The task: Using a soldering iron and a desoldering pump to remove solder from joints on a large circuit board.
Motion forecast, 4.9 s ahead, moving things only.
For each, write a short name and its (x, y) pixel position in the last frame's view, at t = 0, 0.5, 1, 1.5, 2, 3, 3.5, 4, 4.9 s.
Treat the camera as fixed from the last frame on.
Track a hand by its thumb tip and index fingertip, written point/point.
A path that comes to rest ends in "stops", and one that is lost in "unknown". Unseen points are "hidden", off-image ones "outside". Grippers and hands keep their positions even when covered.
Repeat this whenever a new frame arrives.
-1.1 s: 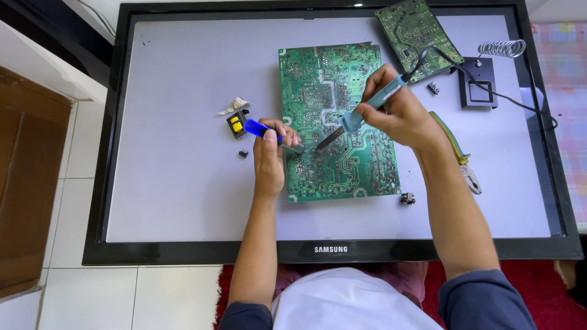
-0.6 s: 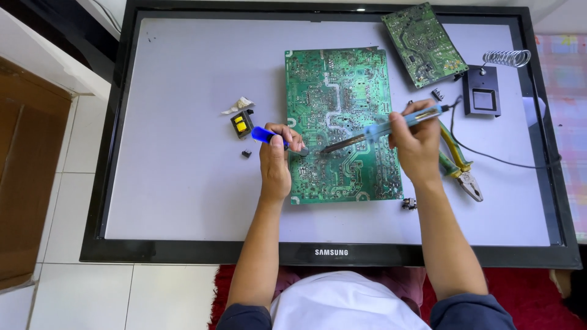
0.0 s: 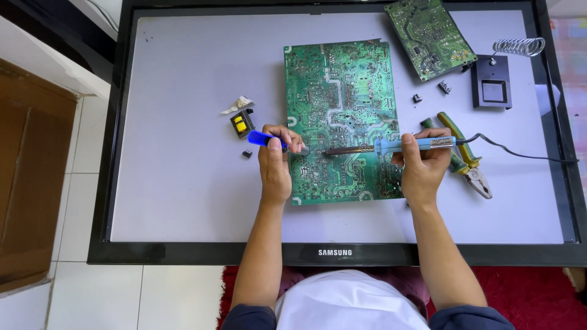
light blue soldering iron: (387, 147) (384, 149) (368, 119) (382, 150) (389, 157) (389, 148) (394, 146) (386, 144) (372, 103)
right hand: (410, 135)/(418, 140) (400, 131)/(405, 144) (376, 94)/(382, 106) (395, 133)/(401, 144) (411, 145)/(411, 156) (410, 134)/(413, 145) (417, 132)/(419, 141) (403, 131)/(406, 139) (377, 77)/(384, 82)

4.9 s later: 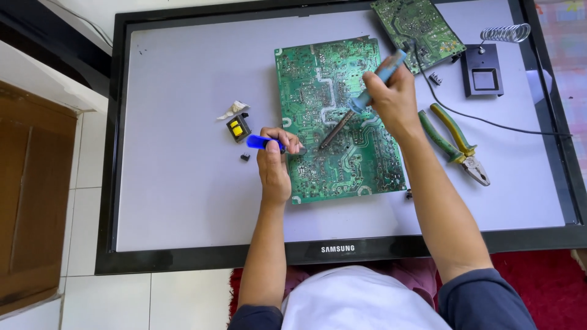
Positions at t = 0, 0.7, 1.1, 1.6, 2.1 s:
light blue soldering iron: (363, 99) (383, 125) (374, 126) (346, 119) (321, 109)
blue desoldering pump: (274, 145) (274, 145) (274, 145) (272, 143) (263, 142)
left hand: (273, 141)/(287, 145) (271, 142)/(288, 144) (270, 143)/(289, 145) (267, 141)/(286, 144) (252, 138)/(270, 138)
right hand: (366, 73)/(373, 78) (398, 107)/(402, 115) (385, 106)/(390, 114) (345, 99)/(354, 110) (313, 98)/(324, 110)

